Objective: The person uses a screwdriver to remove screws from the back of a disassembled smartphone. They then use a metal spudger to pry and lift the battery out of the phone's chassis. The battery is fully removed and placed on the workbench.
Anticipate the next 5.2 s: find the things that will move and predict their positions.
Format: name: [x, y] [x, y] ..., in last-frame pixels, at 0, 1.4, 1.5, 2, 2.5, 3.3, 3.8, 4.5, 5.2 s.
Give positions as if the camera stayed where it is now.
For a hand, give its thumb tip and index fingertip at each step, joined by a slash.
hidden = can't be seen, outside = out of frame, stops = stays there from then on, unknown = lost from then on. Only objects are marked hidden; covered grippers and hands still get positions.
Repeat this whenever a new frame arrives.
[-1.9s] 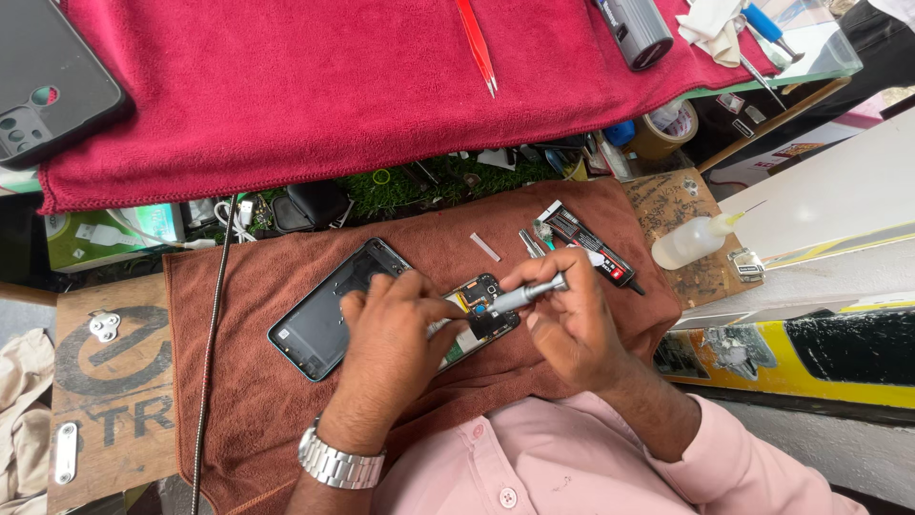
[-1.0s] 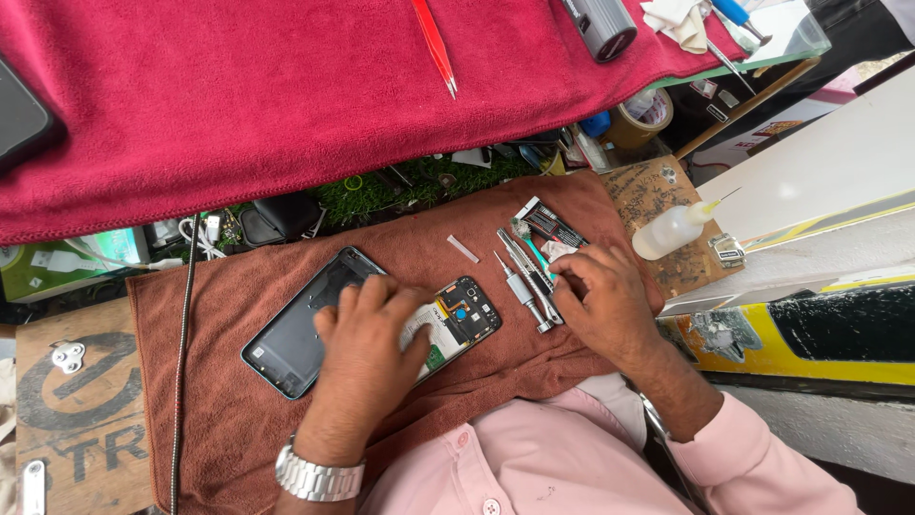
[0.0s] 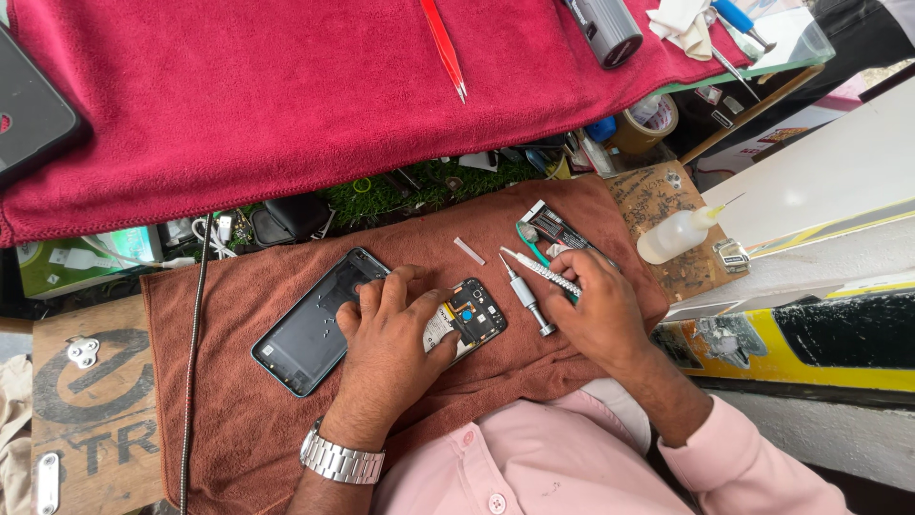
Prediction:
silver utility knife: [546, 273] [513, 321] [514, 322] [503, 321] [506, 323] [522, 332] [523, 332] [555, 277] [529, 285]
left hand: [452, 348]/[445, 294] [462, 387]/[445, 297] [461, 387]/[445, 297] [460, 385]/[446, 297] [462, 386]/[445, 296] [467, 386]/[477, 323] [467, 387]/[476, 323] [458, 320]/[452, 310] [446, 325]/[458, 303]
right hand: [551, 285]/[553, 260] [538, 333]/[529, 318] [536, 332]/[525, 317] [532, 333]/[517, 314] [534, 337]/[523, 318] [538, 344]/[529, 327] [537, 345]/[529, 329] [572, 307]/[556, 286] [546, 292]/[558, 270]

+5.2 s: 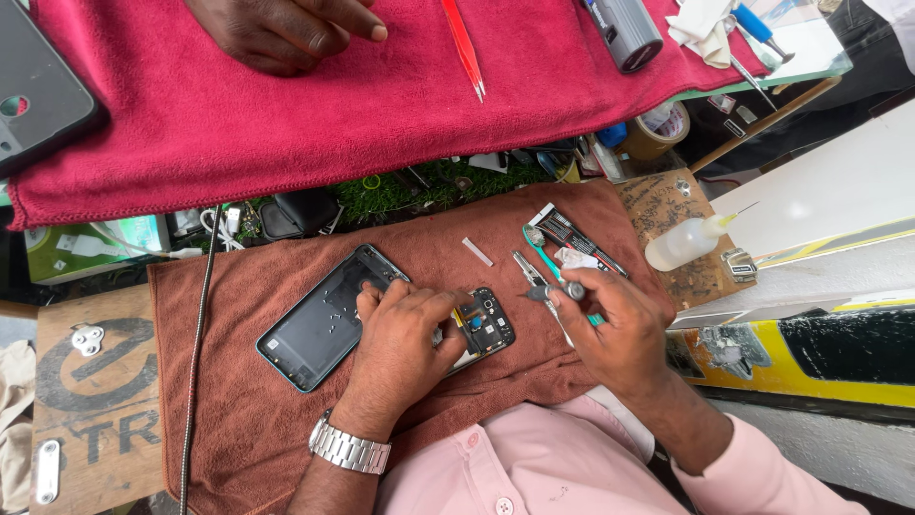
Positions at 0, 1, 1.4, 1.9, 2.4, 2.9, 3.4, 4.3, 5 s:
small silver screwdriver: [550, 292] [529, 291] [525, 303] [497, 322] [484, 328] [484, 318] [485, 323] [552, 280] [567, 303]
left hand: [453, 325]/[467, 302] [457, 333]/[476, 301] [461, 338]/[469, 323] [458, 336]/[464, 321] [458, 334]/[465, 319] [458, 335]/[464, 318] [460, 334]/[465, 318] [413, 317]/[405, 299] [394, 331]/[365, 325]
right hand: [556, 295]/[570, 274] [519, 304]/[551, 245] [512, 321]/[543, 259] [491, 340]/[507, 293] [500, 347]/[490, 312] [497, 337]/[493, 301] [500, 338]/[499, 304] [544, 298]/[557, 289] [586, 300]/[586, 290]

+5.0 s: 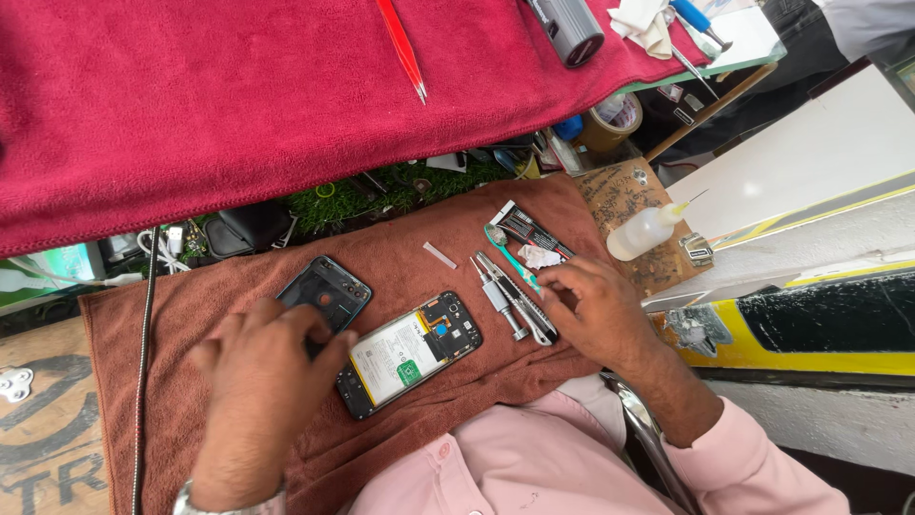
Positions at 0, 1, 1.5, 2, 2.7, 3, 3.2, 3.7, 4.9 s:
opened smartphone with exposed battery: [407, 355] [403, 327] [454, 357] [452, 360] [450, 357] [451, 359] [450, 357] [450, 358] [438, 369]
silver utility knife: [518, 298] [631, 268] [583, 356] [567, 357] [581, 337] [567, 357] [569, 355] [575, 336] [573, 318]
black motherboard cover plate: [450, 325] [383, 264] [428, 307] [431, 304] [435, 305] [435, 305] [435, 304] [435, 303] [424, 306]
blue fingerprint sensor with orange flex cable: [439, 329] [386, 279] [435, 326] [438, 323] [443, 324] [442, 322] [441, 322] [441, 319] hidden
left hand: [352, 345]/[321, 341] [417, 306]/[394, 270] [463, 354]/[441, 294] [463, 355]/[445, 292] [463, 353]/[445, 290] [461, 354]/[443, 290] [462, 352]/[446, 290] [462, 351]/[430, 279] [437, 341]/[410, 273]
right hand: [545, 294]/[544, 284] [595, 279]/[575, 262] [551, 340]/[536, 288] [506, 323]/[508, 283] [521, 307]/[526, 285] [513, 324]/[528, 296] [512, 323]/[523, 296] [522, 309]/[526, 290] [540, 283]/[521, 265]

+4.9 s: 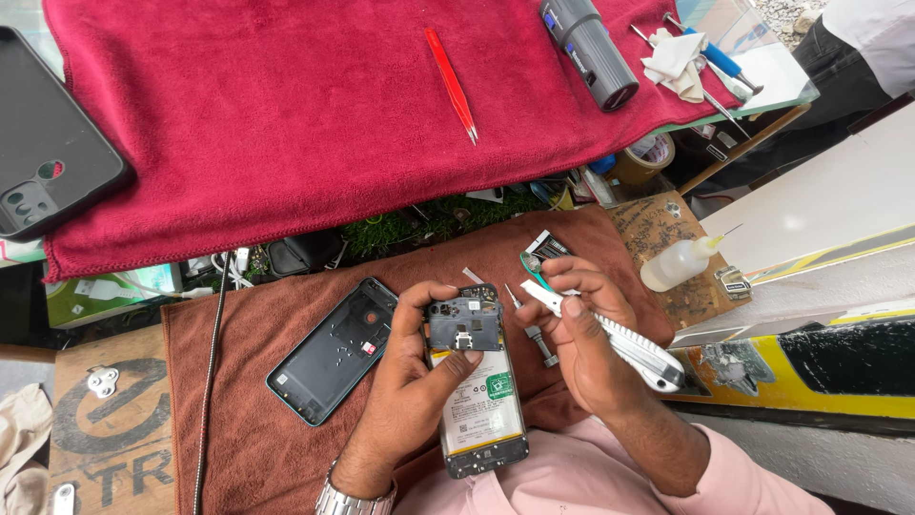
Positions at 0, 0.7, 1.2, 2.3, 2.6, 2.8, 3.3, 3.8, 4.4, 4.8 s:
opened smartphone with exposed battery: [476, 382] [482, 379] [526, 415] [469, 347] [468, 356] [462, 358] [450, 365] stops
silver utility knife: [608, 336] [619, 311] [489, 283] [486, 309] stops
black motherboard cover plate: [463, 323] [536, 267] [428, 294] hidden hidden hidden hidden hidden hidden hidden
blue fingerprint sensor with orange flex cable: hidden [477, 334] [530, 363] [484, 311] hidden hidden hidden hidden [373, 314] [381, 331]
left hand: [476, 355]/[453, 291] [494, 362]/[453, 275] [544, 393]/[539, 344] [464, 356]/[467, 295] [466, 365]/[476, 306] [459, 362]/[467, 301] [441, 369]/[453, 342] [432, 369]/[434, 310] [460, 386]/[442, 330] [460, 387]/[443, 322]
right hand: [575, 305]/[557, 288] [571, 270]/[564, 270] [452, 295]/[456, 292] [514, 314]/[520, 305] [484, 321]/[487, 310] [490, 327]/[480, 317] [470, 334]/[460, 324] [485, 330]/[486, 318] [380, 313]/[383, 305] [418, 290]/[402, 276]

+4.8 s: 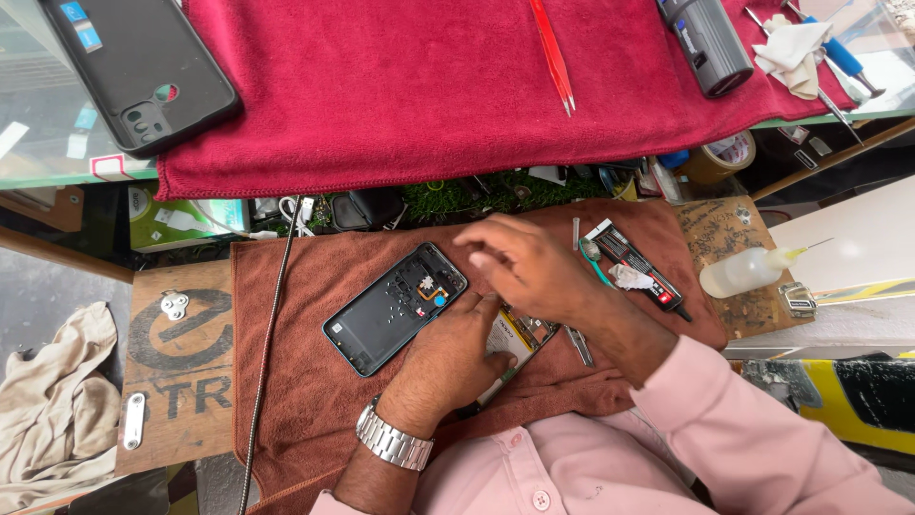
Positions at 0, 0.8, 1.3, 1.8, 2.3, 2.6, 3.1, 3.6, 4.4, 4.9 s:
opened smartphone with exposed battery: [500, 348] [501, 352] [499, 351] [498, 353] [498, 351] [496, 351] [502, 314] [500, 317] [492, 326] [490, 331]
left hand: [508, 366]/[497, 298] [510, 367]/[501, 298] [510, 368]/[500, 298] [508, 369]/[499, 299] [509, 369]/[500, 295] [507, 369]/[501, 296] [497, 301]/[503, 268] [456, 267]/[523, 277] [455, 267]/[509, 279] [463, 270]/[508, 281]
right hand: [480, 262]/[465, 246] [543, 356]/[541, 345] [542, 355]/[539, 346] [541, 353]/[536, 346] [534, 353]/[536, 345] [538, 352]/[540, 347] [547, 347]/[549, 310] [512, 326]/[533, 295] [521, 327]/[520, 328] [522, 323]/[519, 329]

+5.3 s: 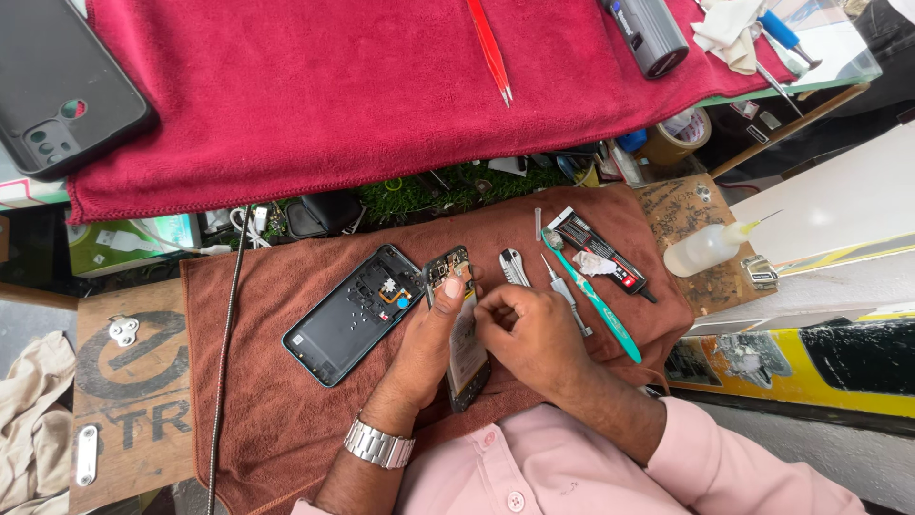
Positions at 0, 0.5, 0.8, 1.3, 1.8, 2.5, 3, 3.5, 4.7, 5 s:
opened smartphone with exposed battery: [460, 329] [460, 332] [454, 328] [455, 329] [451, 327] [489, 319] [462, 321] [478, 340] [490, 339] [486, 350]
left hand: [448, 286]/[475, 276] [465, 288]/[479, 290] [431, 272]/[466, 276] [437, 276]/[468, 278] [422, 271]/[462, 274] [415, 291]/[483, 246] [426, 278]/[448, 240] [467, 304]/[453, 264] [468, 322]/[469, 315] [480, 321]/[456, 259]
right hand: [480, 314]/[485, 310] [476, 312]/[485, 317] [494, 311]/[484, 312] [482, 333]/[492, 333] [483, 327]/[483, 325] [490, 318]/[495, 332] [468, 324]/[459, 308] [471, 340]/[460, 342] [494, 315]/[488, 322] [482, 340]/[474, 347]

